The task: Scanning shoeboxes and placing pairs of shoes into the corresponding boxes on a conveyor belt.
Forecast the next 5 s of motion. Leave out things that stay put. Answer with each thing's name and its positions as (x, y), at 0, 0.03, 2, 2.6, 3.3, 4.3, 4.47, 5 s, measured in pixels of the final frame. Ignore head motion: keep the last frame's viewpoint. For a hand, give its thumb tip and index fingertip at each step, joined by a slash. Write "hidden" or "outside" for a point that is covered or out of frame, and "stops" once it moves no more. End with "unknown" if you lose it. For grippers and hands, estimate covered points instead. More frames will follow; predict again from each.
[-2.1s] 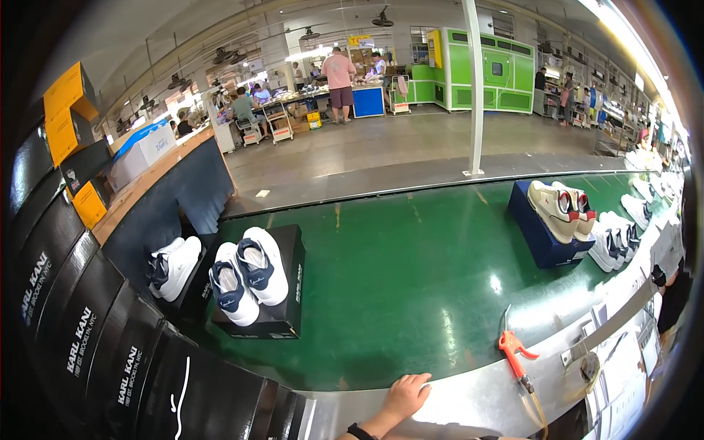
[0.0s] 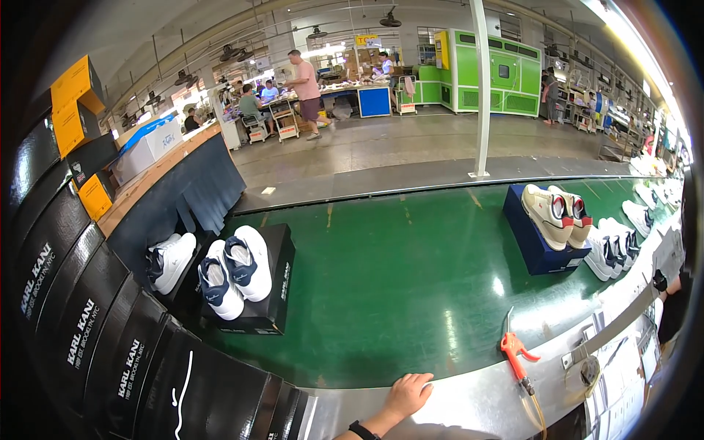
right hand: outside outside outside outside outside (527, 379)/(540, 358) stops

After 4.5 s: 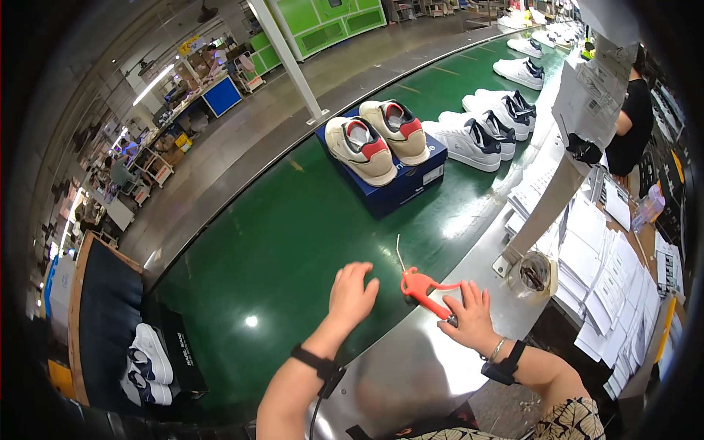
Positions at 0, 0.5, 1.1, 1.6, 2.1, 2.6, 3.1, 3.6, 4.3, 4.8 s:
blue shoebox: (387, 174) (385, 169) (360, 180) (326, 249) (296, 271) stops
cream sneaker with red heel: (396, 130) (396, 130) (396, 130) (396, 130) (295, 267) (298, 283) (263, 293) (187, 296) stops
cream sneaker with red heel: (361, 148) (361, 148) (361, 148) (361, 148) (361, 148) (361, 148) (361, 148) (361, 148) (199, 271) (208, 274)
red air blow gun: (420, 290) (420, 290) (420, 290) (424, 289) (401, 334) (410, 340) (378, 349) (314, 364) (258, 366) (290, 338)
left hand: (373, 282)/(367, 267) (397, 215)/(406, 194) (372, 216)/(372, 207) (300, 324)/(292, 313) (293, 316)/(249, 296) (294, 333)/(286, 327) (274, 324)/(242, 309) (236, 319)/(210, 314) (207, 305)/(186, 298) (228, 308)/(195, 298)
right hand: (441, 327)/(446, 299) (440, 333)/(445, 305) (441, 333)/(445, 306) (451, 318)/(448, 301) (430, 359)/(426, 344) (435, 368)/(421, 338) (402, 363)/(398, 336) (345, 378)/(338, 345) (296, 382)/(286, 349) (316, 356)/(312, 326)

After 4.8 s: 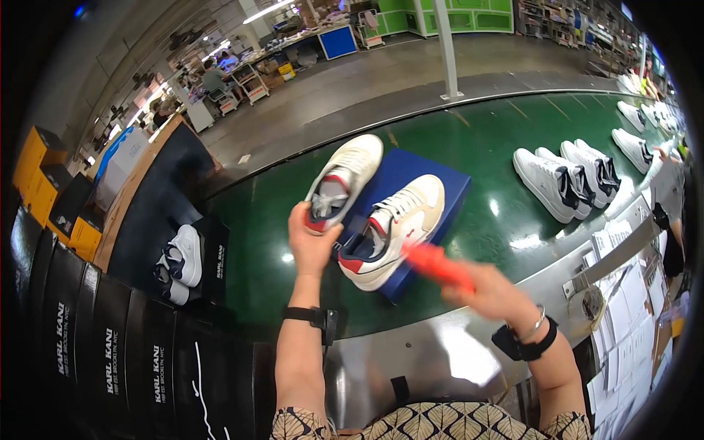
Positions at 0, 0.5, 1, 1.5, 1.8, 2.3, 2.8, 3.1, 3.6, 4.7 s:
blue shoebox: (404, 218) (404, 218) (405, 218) (346, 190) stops
cream sneaker with red heel: (343, 183) (342, 206) (276, 193) stops
red air blow gun: (437, 265) (459, 288) (476, 295) (489, 307) (465, 315) stops
black Karl Kani shoebox: (215, 388) (215, 388) (215, 388) (215, 388) (215, 388) (247, 407) (330, 366) (428, 273) (471, 244) (457, 205)
left hand: (334, 226)/(306, 203) (322, 256)/(293, 249) (405, 283)/(413, 271) (370, 226)/(359, 207) (268, 223)/(261, 198) (190, 374)/(185, 373) (274, 353)/(262, 291) (340, 240)/(329, 198) (466, 242)/(462, 162) (484, 235)/(467, 212)
right hand: (443, 292)/(442, 266) (467, 304)/(470, 288) (471, 321)/(470, 302) (481, 331)/(487, 312) (467, 341)/(478, 308) (415, 386)/(409, 364) (409, 377)/(388, 359) (469, 245)/(441, 256) (493, 244)/(480, 250) (525, 219)/(525, 205)

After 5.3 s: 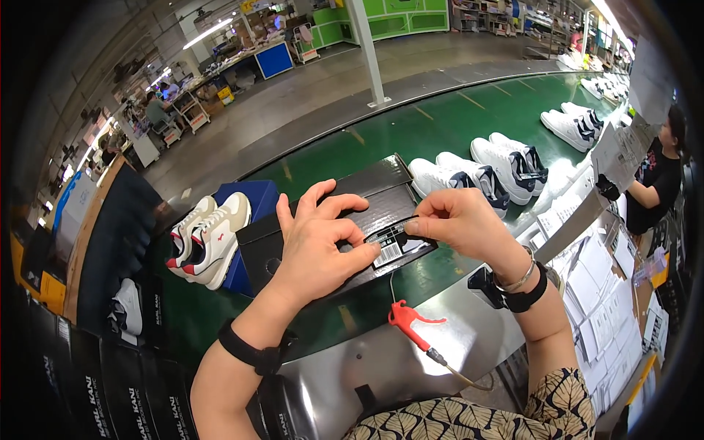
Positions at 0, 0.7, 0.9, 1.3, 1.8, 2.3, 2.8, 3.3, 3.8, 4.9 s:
cream sneaker with red heel: (219, 240) (219, 240) (219, 240) (219, 240) (219, 240) (219, 240) (219, 240) (175, 253) (193, 249) (178, 246)
black Karl Kani shoebox: (324, 236) (311, 243) (313, 245) (325, 259) (313, 201) (304, 225) (304, 228) (296, 252) stops
pair of white and navy sneakers: (459, 183) (459, 183) (459, 183) (459, 183) (445, 197) (439, 196) (414, 186) (303, 203) (289, 215) (289, 215)
black barcode label: (398, 244) (368, 253) (377, 250) (364, 269) hidden hidden hidden hidden hidden hidden
left hand: (373, 253)/(353, 256) (352, 249)/(335, 192) (367, 279)/(346, 204) (325, 249)/(302, 201) (324, 250)/(327, 235) (304, 281)/(285, 257) (308, 279)/(295, 265) (212, 271)/(195, 259) (205, 267)/(197, 270) (170, 269)/(180, 258)
right hand: (410, 227)/(424, 228) (371, 236)/(381, 189) (388, 233)/(398, 192) (427, 242)/(428, 217) (469, 234)/(468, 222) (477, 216)/(466, 208) (431, 190)/(418, 176) (329, 229)/(311, 216) (375, 361)/(365, 349) (378, 362)/(371, 349)

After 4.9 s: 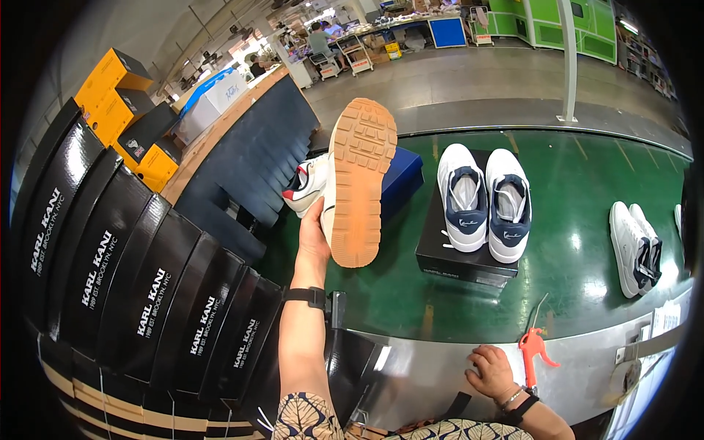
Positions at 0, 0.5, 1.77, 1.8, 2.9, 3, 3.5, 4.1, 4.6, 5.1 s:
cream sneaker with red heel: (357, 181) (347, 186) (360, 199) stops
black Karl Kani shoebox: (319, 379) (319, 379) (309, 381) (311, 378) (426, 310) (460, 296) (624, 274) (623, 265) (616, 259) (602, 260)
black barcode label: hidden hidden hidden hidden (631, 276) (631, 276) (621, 272) (644, 237) (617, 280) (603, 283)
left hand: (319, 197)/(336, 190) (331, 212)/(322, 198) outside/(273, 419) outside/(277, 419) (269, 356)/(251, 318) (299, 339)/(286, 297) (579, 218)/(576, 188) (586, 235)/(587, 204) (597, 278)/(588, 262) (587, 276)/(573, 272)
right hand: (469, 373)/(472, 359) (469, 375)/(472, 361) (471, 371)/(473, 358) (471, 371)/(473, 357) (523, 266)/(523, 256) (568, 267)/(565, 269) (632, 270)/(624, 278) (645, 251)/(646, 245) (631, 283)/(628, 281) (616, 277)/(616, 279)

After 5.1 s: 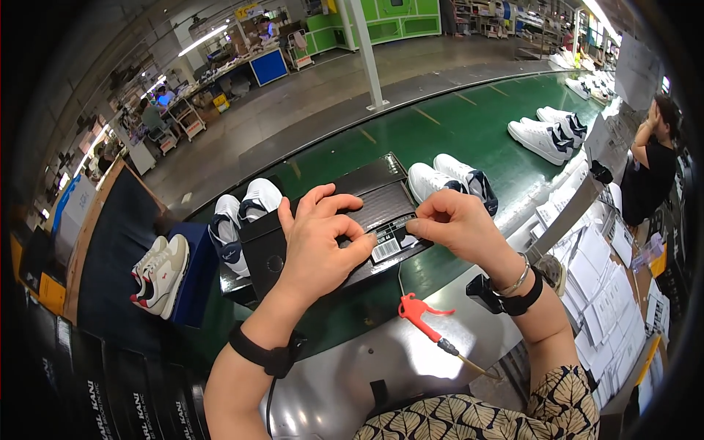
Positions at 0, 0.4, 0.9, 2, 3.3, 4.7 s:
black Karl Kani shoebox: (328, 233) (310, 242) (314, 256) (359, 215) (308, 257) (308, 257)
pair of white and navy sneakers: (452, 187) (452, 187) (452, 187) (444, 200) (323, 204) (311, 215)
black barcode label: (395, 240) (387, 246) (372, 251) hidden hidden hidden
left hand: (372, 243)/(357, 247) (364, 249)/(349, 249) (370, 276)/(342, 196) (330, 257)/(332, 244) (342, 339)/(332, 332) (356, 328)/(350, 323)
right hand: (412, 226)/(421, 226) (407, 237)/(414, 221) (383, 229)/(390, 190) (443, 225)/(441, 214) (336, 227)/(336, 210) (371, 305)/(357, 290)

